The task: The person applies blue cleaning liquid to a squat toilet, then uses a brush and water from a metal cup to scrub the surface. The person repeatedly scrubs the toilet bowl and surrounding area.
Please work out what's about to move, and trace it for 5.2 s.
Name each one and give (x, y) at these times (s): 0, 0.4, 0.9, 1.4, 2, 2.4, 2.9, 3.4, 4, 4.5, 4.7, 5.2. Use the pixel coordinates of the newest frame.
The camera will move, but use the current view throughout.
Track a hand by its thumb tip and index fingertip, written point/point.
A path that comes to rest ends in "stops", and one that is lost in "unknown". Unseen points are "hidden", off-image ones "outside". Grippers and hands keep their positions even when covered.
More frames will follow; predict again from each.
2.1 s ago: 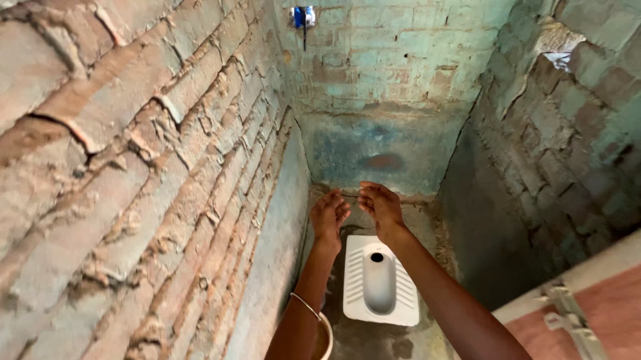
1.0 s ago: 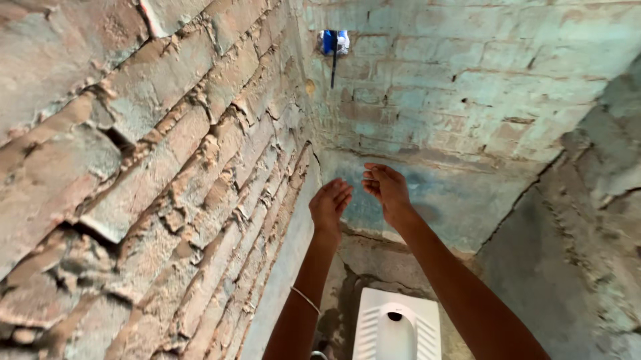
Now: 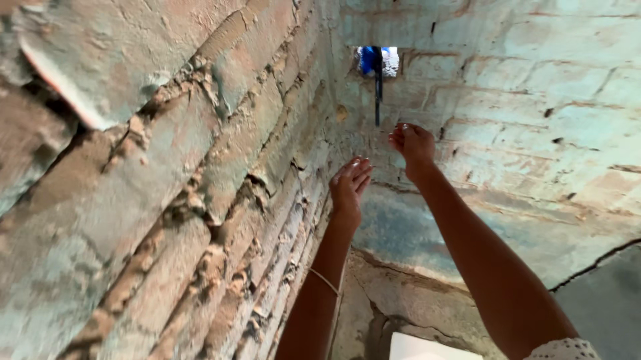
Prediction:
blue toilet brush with black handle: (378, 78) (364, 68) (357, 86) (366, 135) (428, 255) (466, 327) outside outside outside outside outside outside
left hand: (353, 164)/(359, 158) (342, 155)/(350, 147) (338, 174)/(342, 165) (353, 192)/(355, 185) (406, 284)/(407, 273) (417, 340)/(434, 342) outside outside outside outside outside outside
right hand: (405, 127)/(397, 126) (377, 101)/(371, 105) (369, 121)/(364, 122) (380, 179)/(372, 180) (423, 284)/(413, 283) outside/(444, 355) outside outside outside outside outside outside

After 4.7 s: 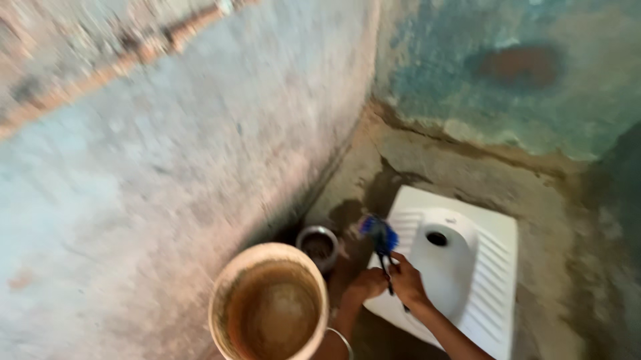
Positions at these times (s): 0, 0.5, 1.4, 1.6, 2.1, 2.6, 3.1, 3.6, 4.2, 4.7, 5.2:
blue toilet brush with black handle: (384, 252) (379, 244) (361, 286) stops
blue toilet cleaner bottle: hidden hidden outside outside outside outside outside (298, 301) (405, 230) (452, 215) (437, 206)
red bottle cap: hidden hidden hidden hidden hidden outside outside (235, 247) (365, 196) (408, 179) (408, 166)
left hand: (389, 281)/(385, 281) (391, 266)/(380, 259) (309, 299)/(308, 304) outside/(240, 338) outside outside outside/(175, 344) (278, 277)/(280, 245) (371, 194)/(365, 191) (429, 174)/(417, 178) (426, 176)/(421, 167)
right hand: (390, 262)/(390, 250) (379, 278)/(385, 258) (360, 336)/(362, 329) outside outside outside outside/(202, 314) (310, 292)/(298, 251) (400, 249)/(398, 228) (444, 234)/(448, 220) (438, 229)/(442, 219)

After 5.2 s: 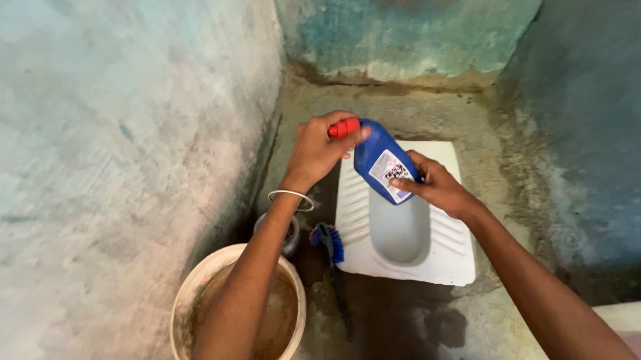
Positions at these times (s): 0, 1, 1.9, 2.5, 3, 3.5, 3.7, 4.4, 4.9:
blue toilet cleaner bottle: (385, 164) (377, 151) (393, 166) (372, 162) (382, 167) (379, 171) (378, 170) (374, 177) (366, 142)
red bottle cap: (344, 128) (317, 149) (350, 197) (340, 212) (322, 198) hidden hidden hidden hidden
left hand: (365, 134)/(358, 125) (346, 147)/(337, 140) (367, 192)/(357, 190) (354, 210)/(345, 205) (334, 190)/(326, 192) (326, 200)/(327, 193) (326, 200)/(328, 196) stops
right hand: (392, 184)/(394, 173) (390, 168)/(387, 154) (402, 177)/(400, 156) (386, 173)/(386, 154) (397, 175)/(390, 159) (393, 175)/(385, 163) (392, 174)/(386, 163) (385, 177)/(378, 171) (382, 144)/(376, 137)

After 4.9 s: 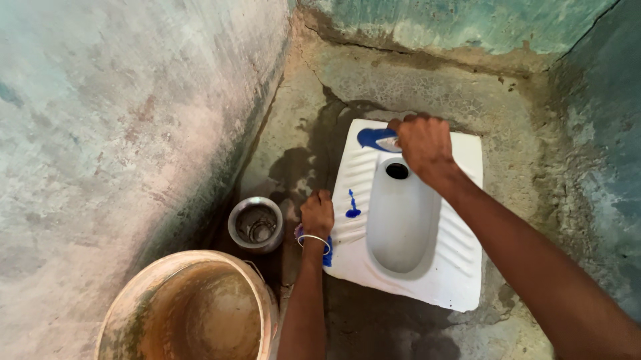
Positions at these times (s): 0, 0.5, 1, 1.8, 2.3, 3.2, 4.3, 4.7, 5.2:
blue toilet cleaner bottle: (384, 140) (415, 92) (472, 77) (527, 139) (538, 183) (534, 231) (506, 257) (490, 262) (455, 261)
red bottle cap: hidden hidden hidden (349, 196) (369, 194) (396, 189) (397, 191) (396, 191) (379, 189)
left hand: (324, 193)/(329, 192) (322, 192)/(327, 193) (320, 194)/(322, 191) (360, 194)/(350, 189) (382, 194)/(370, 187) (408, 196)/(398, 181) (407, 200)/(401, 183) (402, 203)/(402, 185) (386, 198)/(380, 183)
right hand: (402, 140)/(396, 129) (432, 95)/(429, 84) (489, 81)/(504, 81) (548, 142)/(544, 136) (554, 188)/(553, 174) (555, 237)/(549, 228) (538, 262)/(525, 247) (512, 275)/(505, 251) (479, 273)/(469, 249)

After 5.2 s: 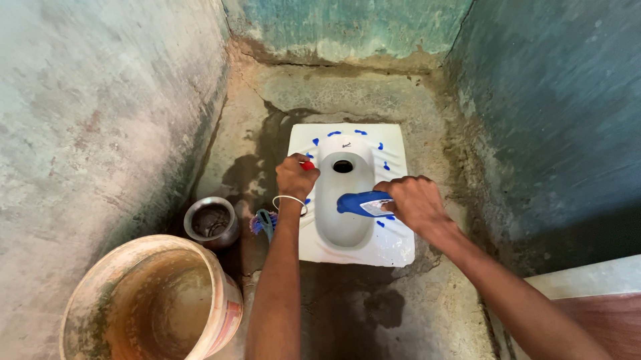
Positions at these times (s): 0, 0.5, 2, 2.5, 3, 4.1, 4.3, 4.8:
blue toilet cleaner bottle: (368, 204) (340, 210) (344, 188) (372, 179) (383, 158) (383, 121) (382, 121) (368, 116)
left hand: (314, 171)/(308, 161) (313, 168)/(304, 161) (314, 168)/(307, 161) (318, 169)/(312, 162) (321, 169)/(314, 162) (308, 170)/(303, 158) (308, 171)/(302, 159) (306, 164)/(296, 152)
right hand: (385, 209)/(376, 193) (356, 214)/(351, 201) (361, 191)/(353, 175) (394, 171)/(387, 165) (411, 148)/(398, 145) (402, 117)/(395, 113) (398, 119)/(396, 113) (380, 126)/(380, 106)

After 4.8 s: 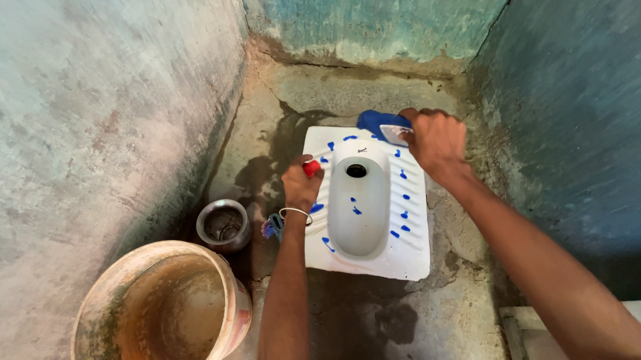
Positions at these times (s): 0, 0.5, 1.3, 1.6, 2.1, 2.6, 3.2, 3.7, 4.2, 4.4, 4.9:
blue toilet cleaner bottle: (389, 127) (387, 178) (371, 186) (369, 190) (370, 186) (367, 188) (330, 177) (162, 259) outside outside outside
red bottle cap: (311, 168) (321, 148) (330, 134) (332, 136) (332, 129) (325, 124) (278, 117) (104, 200) outside outside outside
left hand: (320, 171)/(311, 158) (319, 150)/(322, 134) (335, 141)/(330, 127) (330, 129)/(324, 125) (333, 123)/(324, 121) (342, 123)/(334, 118) (300, 119)/(295, 118) (133, 199)/(116, 186) outside outside outside
right hand: (401, 138)/(402, 117) (392, 184)/(394, 168) (381, 192)/(372, 182) (380, 195)/(371, 185) (382, 191)/(371, 183) (379, 191)/(367, 183) (358, 177)/(344, 170) (182, 216)/(167, 199) outside outside outside

